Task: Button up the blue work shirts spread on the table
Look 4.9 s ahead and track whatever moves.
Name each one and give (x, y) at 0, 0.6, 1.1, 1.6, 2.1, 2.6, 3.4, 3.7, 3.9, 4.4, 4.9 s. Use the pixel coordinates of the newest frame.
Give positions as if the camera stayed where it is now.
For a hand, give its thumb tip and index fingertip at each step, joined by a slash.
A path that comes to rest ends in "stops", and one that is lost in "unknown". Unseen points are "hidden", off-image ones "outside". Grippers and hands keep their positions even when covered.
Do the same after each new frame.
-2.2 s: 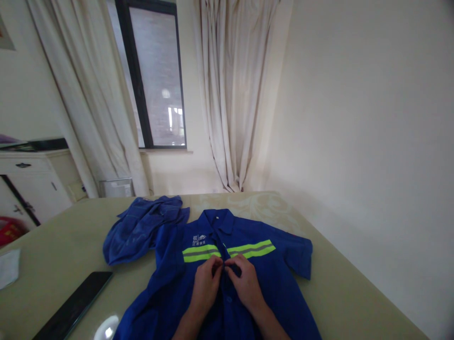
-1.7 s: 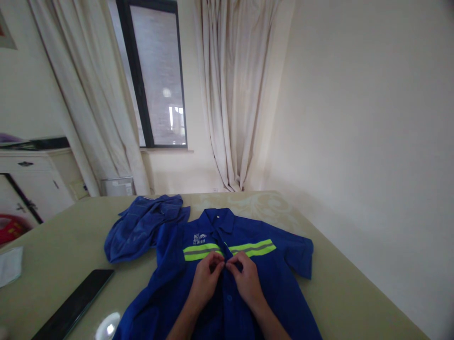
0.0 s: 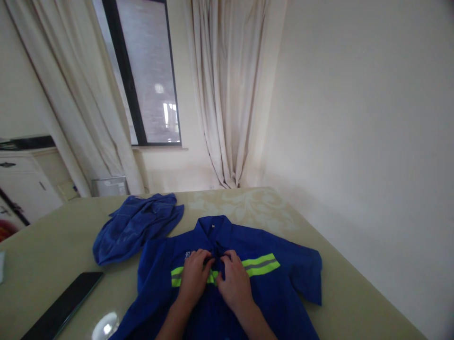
left hand: (211, 259)/(213, 260) (212, 256)/(214, 255) (216, 257)/(217, 258) (215, 256)/(218, 256) (211, 255)/(215, 254) (216, 255)/(220, 253) (215, 255)/(218, 254) (214, 257)/(217, 253) (213, 256)/(217, 252) (214, 258)/(218, 257) (215, 255)/(218, 257)
right hand: (223, 273)/(218, 262) (226, 254)/(223, 256) (220, 256)/(217, 253) (220, 254)/(216, 252) (219, 258)/(213, 254) (219, 256)/(217, 258) (220, 255)/(217, 258) (221, 254)/(219, 258) (220, 256)/(216, 255) (221, 259)/(218, 257) (223, 256)/(219, 258)

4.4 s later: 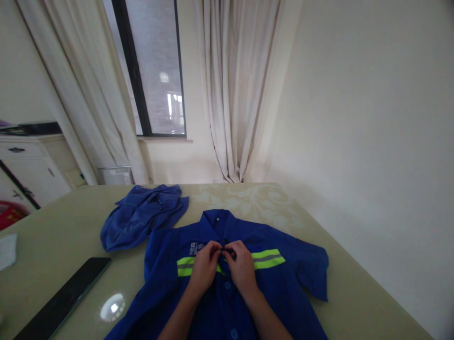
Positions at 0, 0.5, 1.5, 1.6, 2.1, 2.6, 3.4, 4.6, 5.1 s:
left hand: (219, 250)/(223, 250) (220, 248)/(224, 250) (219, 249)/(223, 247) (219, 249)/(223, 247) (217, 249)/(221, 247) (217, 247)/(220, 245) (220, 250)/(227, 248) (205, 243)/(214, 238) (143, 238)/(144, 234)
right hand: (226, 252)/(223, 250) (228, 250)/(224, 251) (227, 251)/(223, 249) (226, 251)/(222, 250) (225, 252)/(219, 252) (225, 250)/(220, 250) (227, 245)/(227, 250) (234, 246)/(226, 243) (239, 248)/(239, 234)

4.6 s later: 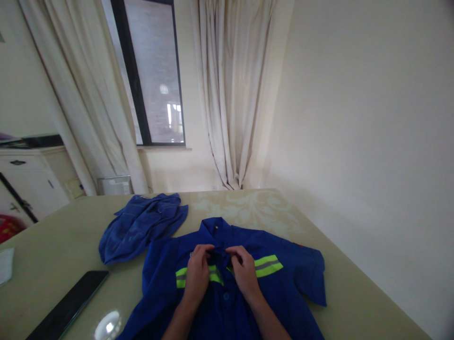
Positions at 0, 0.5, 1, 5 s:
blue work shirt with reflective stripes: (223, 290) (223, 289) (223, 271) hidden
left hand: (204, 252)/(213, 247) (142, 249)/(143, 245) (196, 255)/(198, 239) unknown
right hand: (234, 255)/(226, 252) (239, 256)/(239, 242) (226, 233)/(230, 224) unknown

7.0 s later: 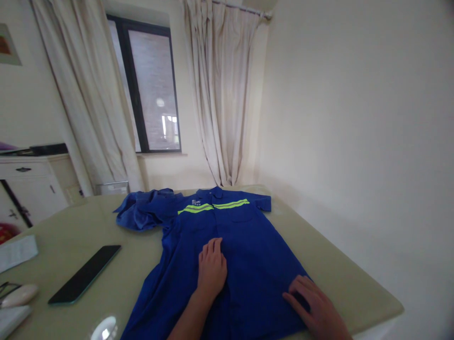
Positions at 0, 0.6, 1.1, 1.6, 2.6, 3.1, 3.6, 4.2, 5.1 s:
blue work shirt with reflective stripes: (222, 246) (223, 250) (224, 259) (224, 250) (225, 252) (225, 252) (225, 251) (219, 250) (220, 249)
left hand: (219, 254)/(222, 243) (233, 266)/(232, 250) (213, 286)/(215, 277) (160, 229)/(139, 226) (170, 251)/(182, 234) (170, 252)/(179, 239) (216, 276)/(219, 247) (206, 252)/(209, 237) (203, 250)/(207, 238)
right hand: (283, 294)/(290, 300) (269, 281)/(275, 294) (209, 249)/(211, 237) (213, 248)/(212, 240) (213, 251)/(212, 241) (211, 249)/(214, 236) (213, 246)/(211, 232) (216, 239)/(215, 228) (268, 218)/(271, 217)

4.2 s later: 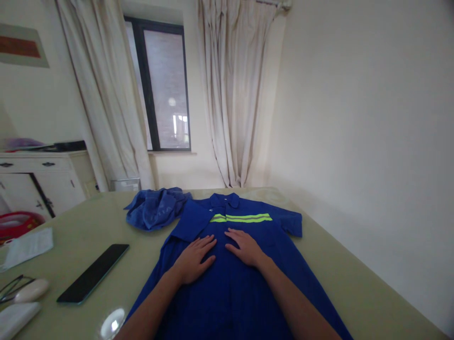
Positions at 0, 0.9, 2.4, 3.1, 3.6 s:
left hand: (215, 259)/(218, 241) (212, 256)/(216, 243) (213, 256)/(217, 244) (213, 256)/(217, 244) (203, 245)/(206, 238)
right hand: (226, 245)/(225, 232) (283, 225)/(286, 223) (282, 221)/(286, 217) (260, 235)/(258, 229) (261, 233)/(257, 228)

